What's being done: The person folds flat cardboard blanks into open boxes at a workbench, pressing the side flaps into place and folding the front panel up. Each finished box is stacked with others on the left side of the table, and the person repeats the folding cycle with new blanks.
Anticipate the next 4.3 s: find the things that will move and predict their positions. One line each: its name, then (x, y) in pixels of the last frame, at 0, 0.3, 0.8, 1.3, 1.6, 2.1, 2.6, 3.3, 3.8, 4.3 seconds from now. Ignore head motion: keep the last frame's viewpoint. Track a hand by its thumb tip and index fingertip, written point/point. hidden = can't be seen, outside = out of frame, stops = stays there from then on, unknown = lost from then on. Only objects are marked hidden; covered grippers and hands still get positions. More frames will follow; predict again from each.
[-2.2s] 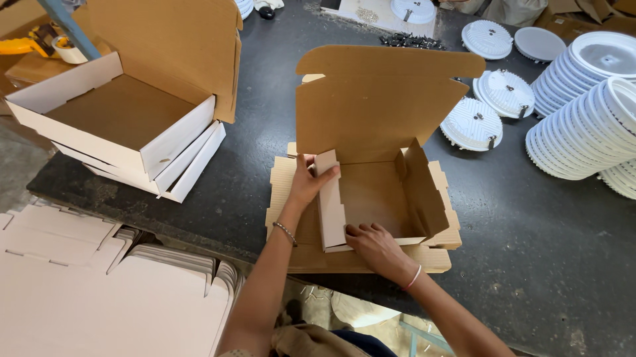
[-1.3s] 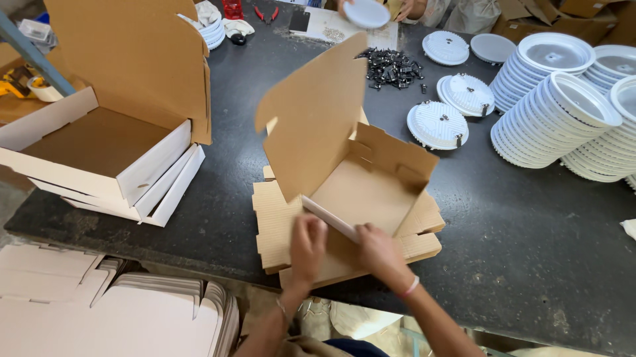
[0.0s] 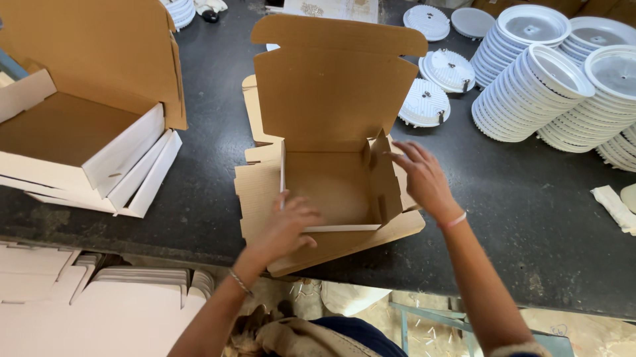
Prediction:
white and brown cardboard box: (331, 159) (343, 168) (341, 162) (338, 161) (338, 153) (337, 161) (323, 146) (24, 97) (54, 100) (54, 100)
stack of flat brown cardboard blanks: (263, 193) (263, 193) (263, 193) (263, 193) (263, 193) (263, 193) (263, 193) (263, 193) (325, 194) (327, 191)
left hand: (311, 245)/(319, 223) (258, 188)/(269, 180) (341, 236)/(326, 231) (323, 221)/(318, 211) (320, 221)/(319, 197) (342, 218)/(327, 219) (305, 231)/(305, 211) (105, 111)/(102, 88) (251, 231)/(238, 222) (246, 222)/(234, 210)
right hand: (407, 168)/(388, 153) (382, 211)/(371, 198) (384, 206)/(361, 198) (366, 193)/(351, 188) (363, 190)/(345, 178) (346, 217)/(351, 203) (338, 232)/(336, 213) (351, 234)/(350, 225) (406, 189)/(419, 180) (387, 203)/(397, 186)

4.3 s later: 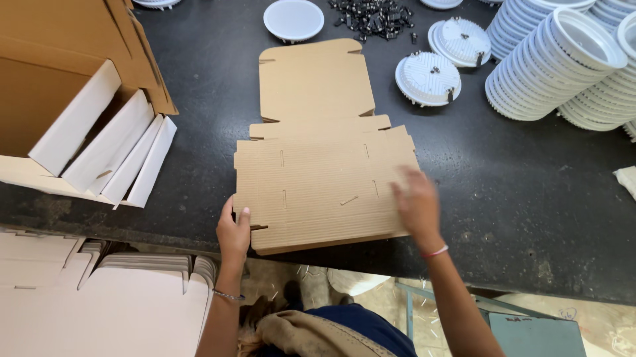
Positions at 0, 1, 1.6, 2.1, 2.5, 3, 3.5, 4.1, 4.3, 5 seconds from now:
white and brown cardboard box: (320, 159) (321, 151) (328, 152) (329, 146) (327, 150) (332, 155) (324, 154) (325, 154) (323, 152) (321, 157)
stack of flat brown cardboard blanks: (323, 178) (245, 181) stops
left hand: (246, 208)/(234, 195) (245, 205)/(232, 193) (240, 204)/(229, 189) (316, 210)/(292, 185) (350, 222)/(325, 195) (279, 133)/(281, 139) (303, 157)/(295, 143) (293, 135)/(292, 142) (282, 128)/(286, 139) (219, 231)/(230, 225)
right hand: (390, 188)/(401, 170) (424, 188)/(431, 177) (451, 176)/(447, 165) (379, 201)/(391, 178) (344, 214)/(349, 196) (374, 129)/(366, 137) (348, 158)/(358, 141) (343, 142)/(345, 142) (345, 124)/(350, 132) (444, 194)/(416, 204)

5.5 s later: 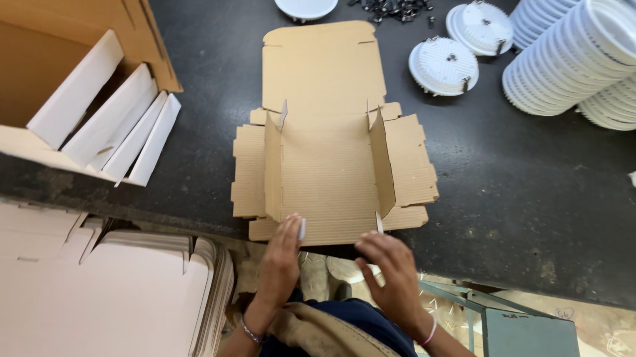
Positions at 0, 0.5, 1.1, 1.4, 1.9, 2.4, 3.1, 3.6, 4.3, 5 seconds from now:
white and brown cardboard box: (326, 144) (332, 123) (329, 123) (335, 118) (335, 131) (341, 130) (337, 127) (349, 130) (357, 127) (360, 131)
left hand: (300, 239)/(298, 217) (254, 183)/(255, 165) (266, 75)/(292, 85) (268, 90)/(290, 100) (292, 117)/(276, 101) (304, 131)/(282, 121) (293, 135)/(276, 121) (358, 193)/(349, 171) (316, 169)/(322, 166) (283, 167)/(293, 158)
right hand: (355, 264)/(358, 243) (370, 200)/(357, 194) (361, 193)/(353, 190) (359, 193)/(353, 190) (334, 208)/(311, 201) (336, 214)/(342, 205) (302, 204)/(316, 183) (396, 203)/(385, 189) (341, 221)/(348, 207) (390, 190)/(383, 168)

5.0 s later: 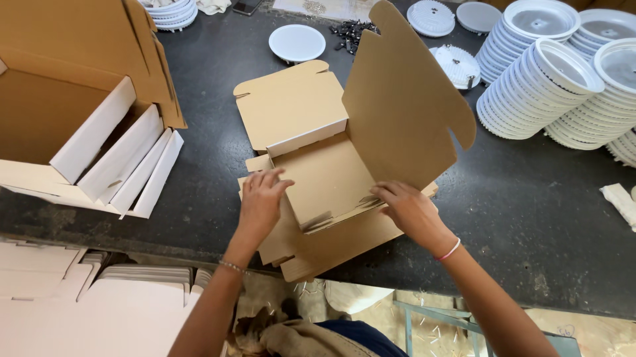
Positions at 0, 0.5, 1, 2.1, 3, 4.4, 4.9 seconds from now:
white and brown cardboard box: (353, 159) (352, 156) (353, 156) (354, 151) (361, 161) (43, 86) (43, 86)
stack of flat brown cardboard blanks: (323, 248) (323, 248) (323, 248) (323, 248) (323, 248) (323, 248) (328, 193)
left hand: (282, 194)/(291, 186) (338, 233)/(328, 220) (326, 217)/(316, 214) (346, 208)/(328, 211) (324, 216)/(320, 208) (207, 183)/(188, 163) (265, 244)/(251, 226)
right hand: (384, 212)/(376, 192) (390, 207)/(372, 199) (377, 190)/(363, 192) (344, 209)/(354, 198) (335, 214)/(350, 199) (374, 218)/(374, 213) (409, 193)/(417, 195)

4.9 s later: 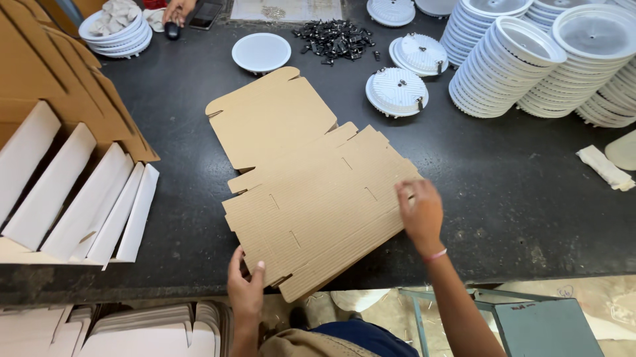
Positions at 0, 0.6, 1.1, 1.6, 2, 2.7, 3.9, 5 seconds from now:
white and brown cardboard box: (310, 183) (308, 181) (313, 184) (311, 171) (312, 169) (314, 172) (311, 175) (311, 177)
stack of flat brown cardboard blanks: (316, 203) (250, 211) stops
left hand: (261, 263)/(243, 248) (234, 233)/(223, 220) (244, 248)/(251, 243) (340, 240)/(306, 208) (335, 248)/(315, 213) (276, 174)/(255, 161) (254, 143)/(279, 158) (299, 263)/(291, 241)
right hand: (396, 188)/(405, 188) (396, 197)/(408, 182) (417, 189)/(410, 185) (326, 231)/(345, 196) (328, 226)/(331, 206) (345, 157)/(346, 146) (347, 126)/(333, 155) (349, 270)/(333, 250)

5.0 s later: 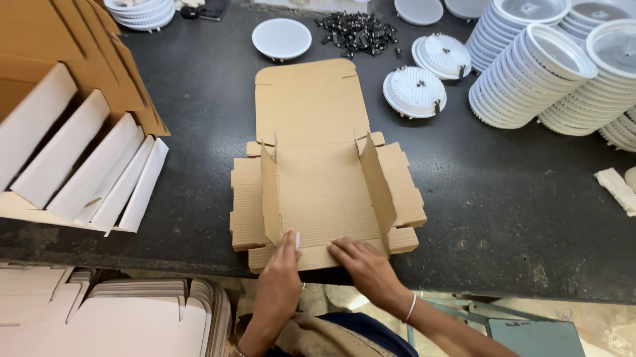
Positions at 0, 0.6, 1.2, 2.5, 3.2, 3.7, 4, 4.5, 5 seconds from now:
white and brown cardboard box: (318, 169) (324, 156) (327, 154) (324, 155) (335, 160) (338, 152) (336, 153) (352, 156) (353, 152)
left hand: (298, 252)/(291, 230) (257, 120)/(275, 125) (276, 137)/(271, 136) (291, 173)/(270, 167) (361, 213)/(345, 208) (276, 180)/(287, 159) (304, 227)/(311, 226) (342, 236)/(326, 217) (334, 231)/(328, 229)
right hand: (346, 266)/(332, 244) (355, 226)/(351, 223) (354, 228)/(349, 224) (324, 232)/(320, 214) (362, 217)/(373, 214) (388, 202)/(375, 187) (404, 177)/(391, 173) (385, 211)/(373, 190) (385, 205)/(374, 201)

